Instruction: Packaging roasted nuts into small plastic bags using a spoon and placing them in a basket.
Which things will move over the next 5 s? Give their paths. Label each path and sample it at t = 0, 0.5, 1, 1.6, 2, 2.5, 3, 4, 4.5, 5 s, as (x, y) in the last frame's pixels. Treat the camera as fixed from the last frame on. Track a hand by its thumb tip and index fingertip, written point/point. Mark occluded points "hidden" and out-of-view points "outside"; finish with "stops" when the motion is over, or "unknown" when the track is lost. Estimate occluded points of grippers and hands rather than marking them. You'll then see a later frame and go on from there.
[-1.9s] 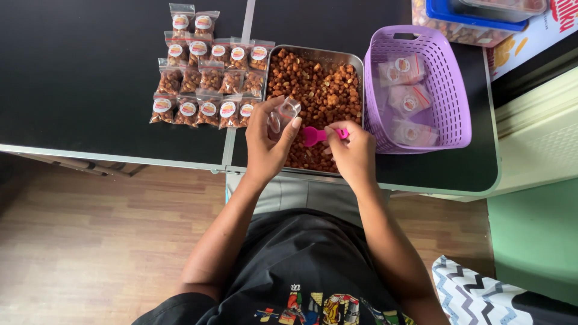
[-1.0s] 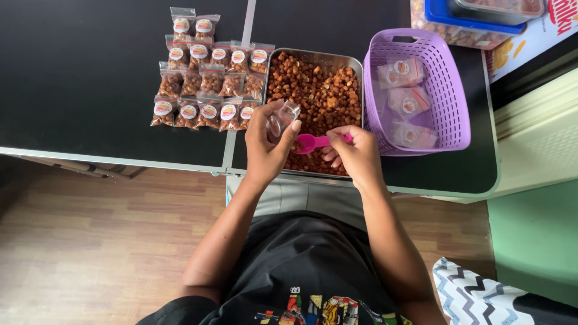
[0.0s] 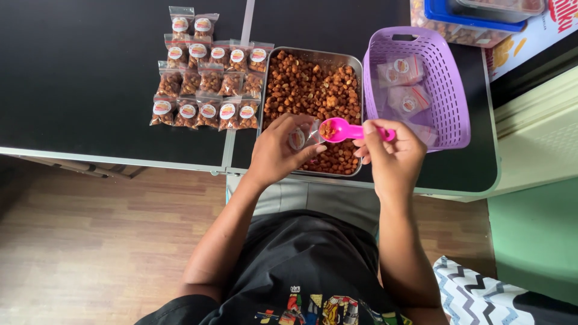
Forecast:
pink plastic spoon: (353, 132) (339, 136) (345, 132) (342, 134) (343, 124) (325, 118) (321, 129) (318, 131) (319, 129) (350, 121)
small clear zip bag with round label: (304, 135) (306, 137) (304, 135) (271, 112) (270, 110) (279, 115) (277, 112) (280, 114) (279, 115) (293, 127)
left hand: (324, 149)/(311, 125) (324, 151)/(312, 124) (321, 147)/(311, 118) (259, 112)/(281, 97) (257, 116)/(278, 94) (275, 121)/(284, 95) (277, 123)/(280, 97) (283, 123)/(281, 97) (284, 124)/(281, 97) (309, 140)/(300, 109)
right hand: (366, 125)/(370, 121) (342, 137)/(343, 131) (353, 133)/(353, 127) (351, 134)/(351, 128) (352, 126)/(349, 122) (332, 126)/(328, 122) (334, 127)/(328, 126) (332, 126)/(324, 127) (337, 122)/(329, 124) (374, 118)/(365, 117)

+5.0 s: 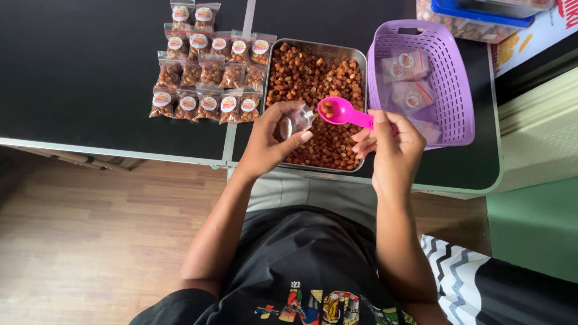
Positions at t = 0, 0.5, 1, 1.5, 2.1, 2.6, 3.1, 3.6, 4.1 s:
pink plastic spoon: (353, 116) (336, 129) (329, 129) (352, 124) (322, 140) (320, 138) (315, 141) (314, 140) (326, 135)
small clear zip bag with round label: (295, 122) (297, 127) (296, 127) (292, 116) (283, 110) (285, 112) (280, 111) (280, 113) (282, 115)
left hand: (312, 136)/(303, 104) (315, 143)/(307, 113) (314, 144)/(303, 105) (298, 124)/(298, 97) (289, 122)/(285, 94) (291, 123)/(286, 94) (279, 116)/(284, 94) (283, 120)/(280, 92) (293, 124)/(285, 91)
right hand: (378, 114)/(369, 113) (351, 136)/(345, 127) (345, 143)/(338, 133) (370, 131)/(366, 123) (334, 137)/(330, 136) (334, 132)/(329, 133) (327, 134)/(323, 135) (326, 132)/(322, 133) (345, 127)/(340, 127)

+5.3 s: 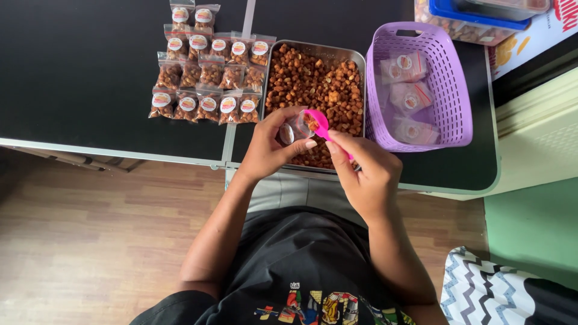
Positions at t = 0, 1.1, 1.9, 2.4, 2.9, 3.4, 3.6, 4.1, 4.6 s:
pink plastic spoon: (325, 133) (334, 124) (312, 141) (310, 147) (311, 147) (314, 142) (318, 139) (348, 122) (342, 125)
small clear zip bag with round label: (294, 129) (290, 124) (275, 115) (277, 115) (281, 115) (282, 115) (284, 114) (292, 123) (295, 126)
left hand: (315, 145)/(305, 112) (309, 136)/(295, 104) (293, 122)/(274, 103) (292, 123)/(277, 104) (294, 124)/(285, 102) (296, 124)/(285, 98) (297, 125)/(290, 100) (310, 136)/(299, 106) (312, 139)/(303, 106)
right hand: (331, 140)/(327, 132) (346, 127)/(344, 120) (324, 138)/(319, 137) (322, 141)/(318, 141) (323, 138)/(318, 140) (328, 132)/(324, 134) (333, 129)/(329, 131) (370, 121)/(366, 119) (363, 127)/(360, 121)

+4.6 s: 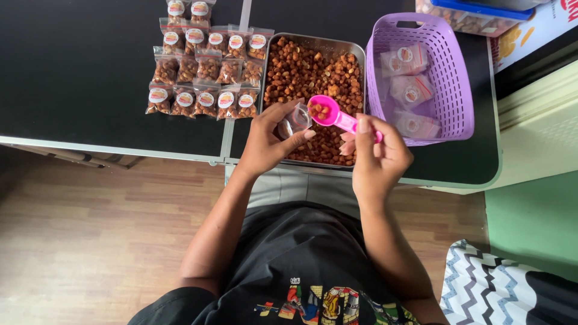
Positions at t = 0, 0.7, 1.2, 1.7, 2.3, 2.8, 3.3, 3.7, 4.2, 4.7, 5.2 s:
pink plastic spoon: (341, 120) (325, 126) (345, 122) (327, 121) (322, 123) (314, 123) (313, 125) (312, 125) (320, 122) (341, 113) (342, 119)
small clear zip bag with round label: (294, 121) (294, 121) (291, 115) (292, 114) (281, 116) (277, 108) (273, 109) (283, 122) (285, 110) (295, 114) (297, 117)
left hand: (312, 135)/(302, 101) (314, 137)/(304, 102) (307, 131)/(289, 87) (305, 128)/(299, 97) (288, 122)/(281, 84) (282, 114)/(281, 91) (278, 117)/(281, 96) (303, 139)/(288, 106) (293, 120)/(283, 85) (302, 126)/(295, 96) (303, 125)/(297, 95)
right hand: (363, 121)/(360, 115) (330, 136)/(329, 130) (356, 130)/(354, 125) (337, 121)/(336, 116) (332, 122)/(330, 116) (327, 120)/(323, 118) (327, 119)/(323, 117) (324, 118)/(321, 117) (334, 117)/(331, 115) (364, 115)/(360, 111) (368, 121)/(364, 115)

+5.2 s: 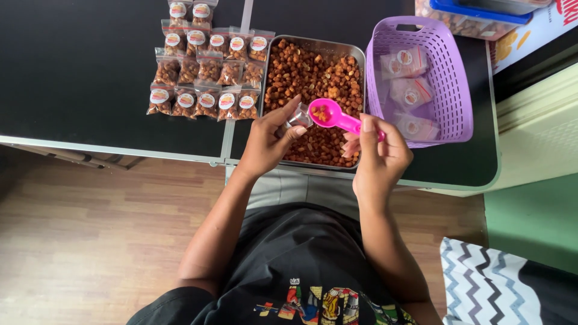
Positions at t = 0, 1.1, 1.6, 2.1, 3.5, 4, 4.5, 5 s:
pink plastic spoon: (342, 120) (342, 120) (334, 119) (329, 120) (314, 124) (314, 124) (320, 119) (340, 116)
small clear zip bag with round label: (297, 118) (297, 112) (294, 123) (293, 115) (277, 116) (275, 114) (282, 119) (288, 124)
left hand: (304, 126)/(298, 96) (301, 126)/(296, 95) (309, 144)/(297, 106) (305, 124)/(305, 105) (289, 118)/(290, 96) (284, 119)/(282, 101) (295, 127)/(292, 105) (305, 135)/(299, 113)
right hand: (368, 122)/(364, 116) (355, 133)/(353, 126) (348, 124)/(347, 118) (342, 123)/(341, 117) (321, 125)/(319, 121) (326, 122)/(322, 119) (336, 117)/(332, 115) (368, 120)/(361, 113)

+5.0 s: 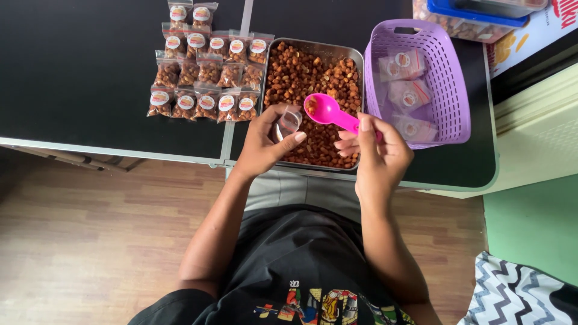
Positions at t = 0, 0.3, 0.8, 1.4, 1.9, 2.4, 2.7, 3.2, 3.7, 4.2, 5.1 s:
pink plastic spoon: (339, 116) (328, 125) (308, 123) (324, 124) (319, 114) (320, 114) (319, 115) (315, 113) (320, 113) (339, 113) (315, 121)
small clear zip bag with round label: (287, 125) (287, 127) (287, 123) (279, 119) (270, 113) (278, 113) (280, 116) (282, 117) (282, 117) (287, 120) (288, 126)
left hand: (303, 135)/(298, 113) (306, 140)/(298, 121) (306, 137)/(296, 120) (298, 129)/(280, 111) (283, 118)/(259, 105) (291, 123)/(274, 102) (297, 125)/(280, 100) (297, 126)/(280, 101) (299, 127)/(283, 98) (301, 129)/(289, 101) (310, 140)/(298, 110)
right hand: (366, 121)/(359, 114) (346, 132)/(343, 124) (325, 143)/(321, 136) (335, 124)/(335, 118) (330, 111)/(327, 109) (334, 111)/(329, 111) (332, 115)/(328, 114) (327, 112)/(323, 112) (335, 112)/(331, 112) (360, 115)/(357, 112) (334, 134)/(332, 124)

